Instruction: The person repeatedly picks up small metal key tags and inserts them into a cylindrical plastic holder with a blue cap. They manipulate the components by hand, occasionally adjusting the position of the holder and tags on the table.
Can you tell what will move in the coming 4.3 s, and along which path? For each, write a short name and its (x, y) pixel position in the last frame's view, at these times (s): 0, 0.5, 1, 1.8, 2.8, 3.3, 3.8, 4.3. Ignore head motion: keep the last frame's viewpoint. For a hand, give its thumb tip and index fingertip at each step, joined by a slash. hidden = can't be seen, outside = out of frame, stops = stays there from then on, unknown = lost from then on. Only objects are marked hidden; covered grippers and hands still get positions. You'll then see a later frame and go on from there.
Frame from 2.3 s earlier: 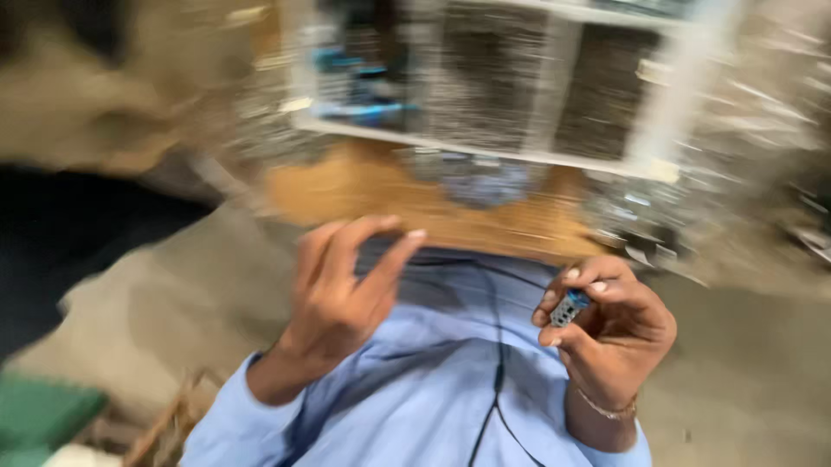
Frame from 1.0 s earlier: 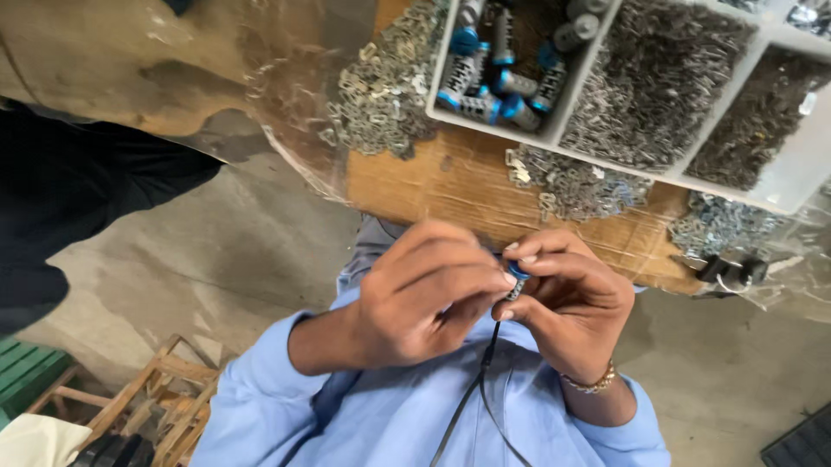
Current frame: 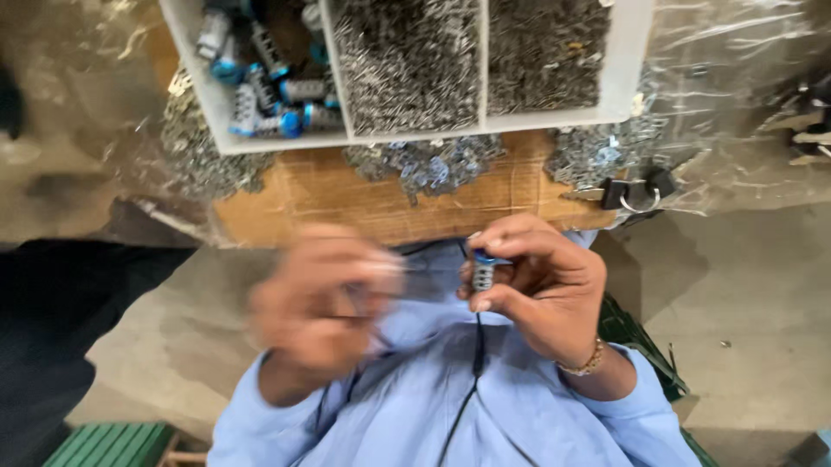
metal lock cylinder with blue cap: (483, 271) (499, 261) (584, 294) (520, 273) (446, 265) (458, 255) (464, 260) (462, 286)
left hand: (406, 263)/(402, 262) (474, 305)/(499, 286) (542, 222)/(545, 164) (496, 297)/(514, 273) (319, 239)/(306, 226) (253, 209)/(245, 207) (425, 300)/(438, 288) (321, 234)/(309, 220)
right hand: (479, 295)/(493, 251) (492, 302)/(507, 256) (564, 317)/(595, 274) (511, 298)/(526, 253) (443, 287)/(445, 240) (450, 281)/(458, 233) (463, 284)/(467, 242) (459, 308)/(463, 262)

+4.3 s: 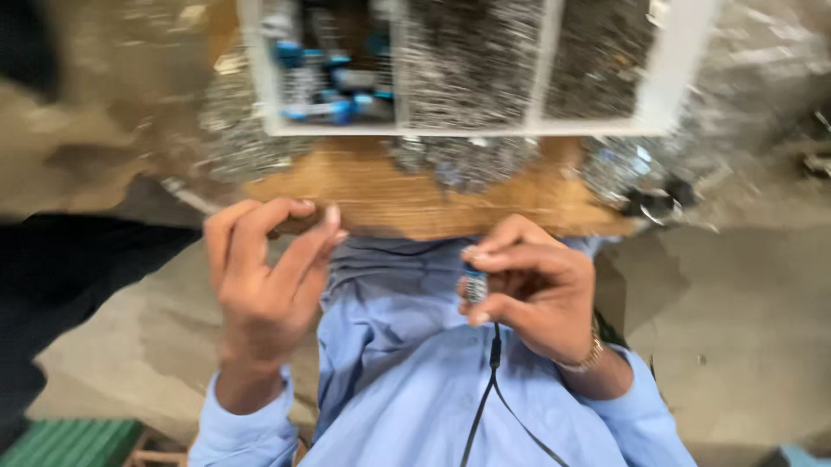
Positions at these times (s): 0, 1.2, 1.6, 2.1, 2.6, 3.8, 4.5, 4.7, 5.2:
metal lock cylinder with blue cap: (475, 283) (591, 286) (532, 270) (616, 297) (509, 252) (588, 45) outside outside (590, 15)
black-headed keys on a ring: (657, 202) (657, 202) (657, 202) (657, 202) (431, 269) hidden hidden hidden hidden
left hand: (342, 224)/(335, 208) (550, 234)/(553, 204) (509, 279)/(513, 274) (577, 299)/(609, 251) (485, 278)/(475, 263) (406, 108)/(434, 65) (471, 34)/outside (465, 48)/(457, 10) (475, 51)/(466, 19)
right hand: (470, 305)/(477, 259) (576, 300)/(601, 259) (528, 286)/(546, 247) (617, 314)/(620, 282) (526, 262)/(512, 241) outside outside outside (585, 47)/outside

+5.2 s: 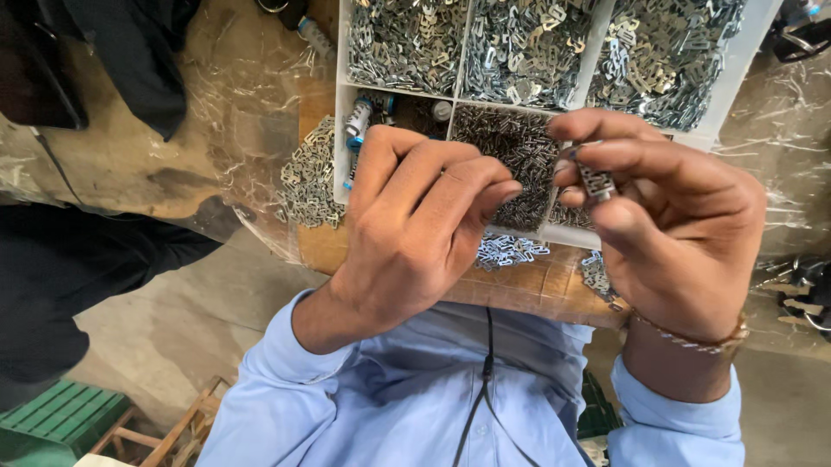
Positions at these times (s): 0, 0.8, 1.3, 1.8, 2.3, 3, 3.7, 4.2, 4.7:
metal lock cylinder with blue cap: (596, 179) (567, 193) (563, 188) (558, 190) (558, 185) (558, 201) (565, 182) (571, 198) (561, 177)
left hand: (505, 181)/(500, 165) (541, 196)/(540, 181) (535, 201)/(522, 191) (526, 204)/(506, 197) (510, 191)/(494, 177) (536, 206)/(513, 196) (534, 189)/(524, 165) (559, 196)/(538, 171) (521, 196)/(511, 179)
right hand: (589, 201)/(597, 147) (537, 219)/(588, 185) (556, 197)/(589, 169) (548, 201)/(580, 172) (551, 198)/(581, 160) (531, 210)/(559, 188) (549, 191)/(593, 168) (539, 199)/(597, 191) (551, 181)/(591, 153)

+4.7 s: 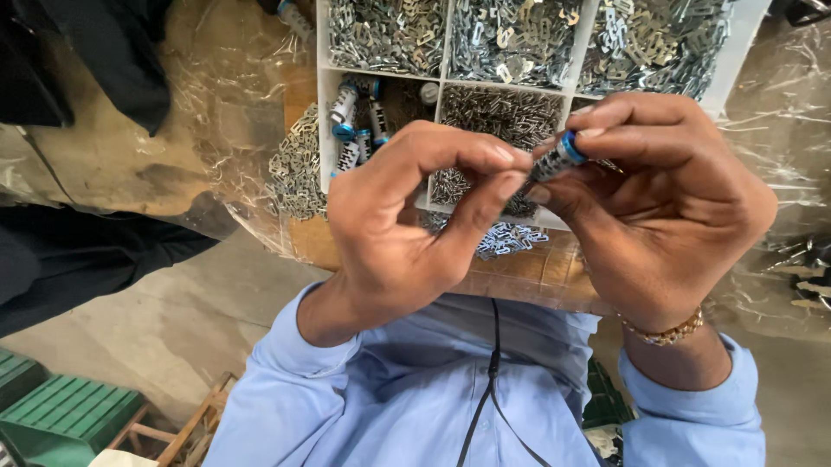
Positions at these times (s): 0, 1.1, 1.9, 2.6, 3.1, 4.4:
metal lock cylinder with blue cap: (557, 157) (552, 160) (559, 183) (562, 153) stops
left hand: (514, 178)/(502, 160) (506, 174)/(489, 158) (543, 181)/(497, 158) (512, 163)/(514, 137) (515, 177)/(502, 157) (515, 188)/(509, 170)
right hand: (547, 162)/(588, 130) (546, 171)/(582, 135) (531, 188)/(587, 173) (549, 171)/(587, 130) (543, 169)/(585, 125) (545, 165)/(586, 129)

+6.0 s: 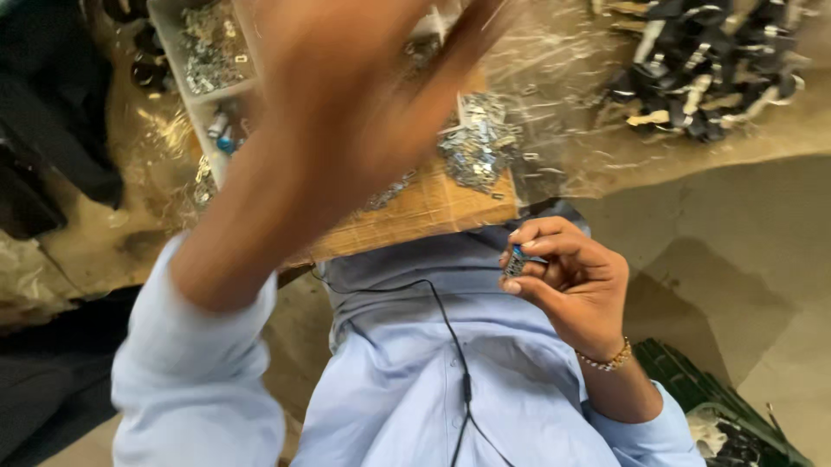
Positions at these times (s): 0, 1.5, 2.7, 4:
metal lock cylinder with blue cap: (515, 262) (478, 245) (375, 265) (375, 264)
right hand: (515, 283)/(530, 251) (468, 271)/(485, 221) (377, 288)/(373, 247) (378, 286)/(377, 247)

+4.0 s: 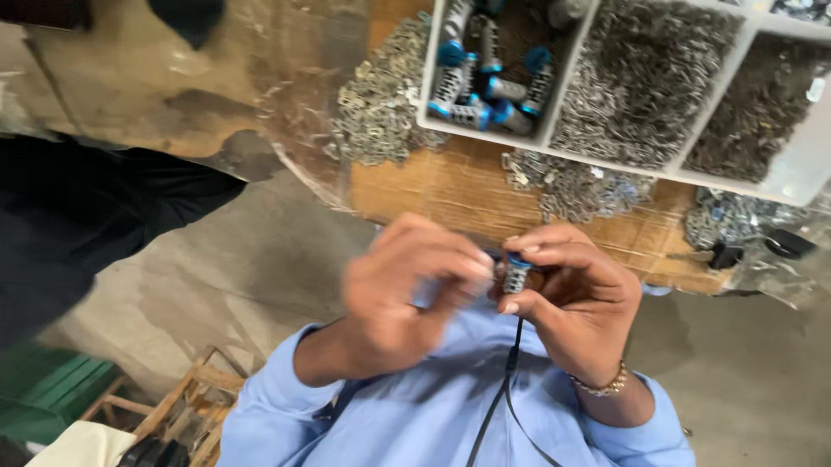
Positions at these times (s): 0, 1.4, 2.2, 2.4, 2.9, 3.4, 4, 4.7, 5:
metal lock cylinder with blue cap: (515, 274) (511, 299) (560, 340) (644, 335) (631, 331) (611, 316) (611, 323) (524, 288) (489, 289)
left hand: (468, 256)/(463, 249) (436, 238)/(448, 216) (578, 347)/(608, 333) (635, 299)/(661, 263) (577, 276)/(619, 258) (595, 335)/(637, 330) (569, 289)/(589, 274) (499, 315)/(523, 300) (463, 319)/(474, 303)
right hand: (507, 299)/(530, 258) (508, 317)/(526, 274) (559, 353)/(580, 318) (618, 359)/(649, 321) (614, 346)/(649, 312) (590, 333)/(618, 302) (595, 342)/(627, 304) (517, 315)/(533, 272) (485, 317)/(495, 274)

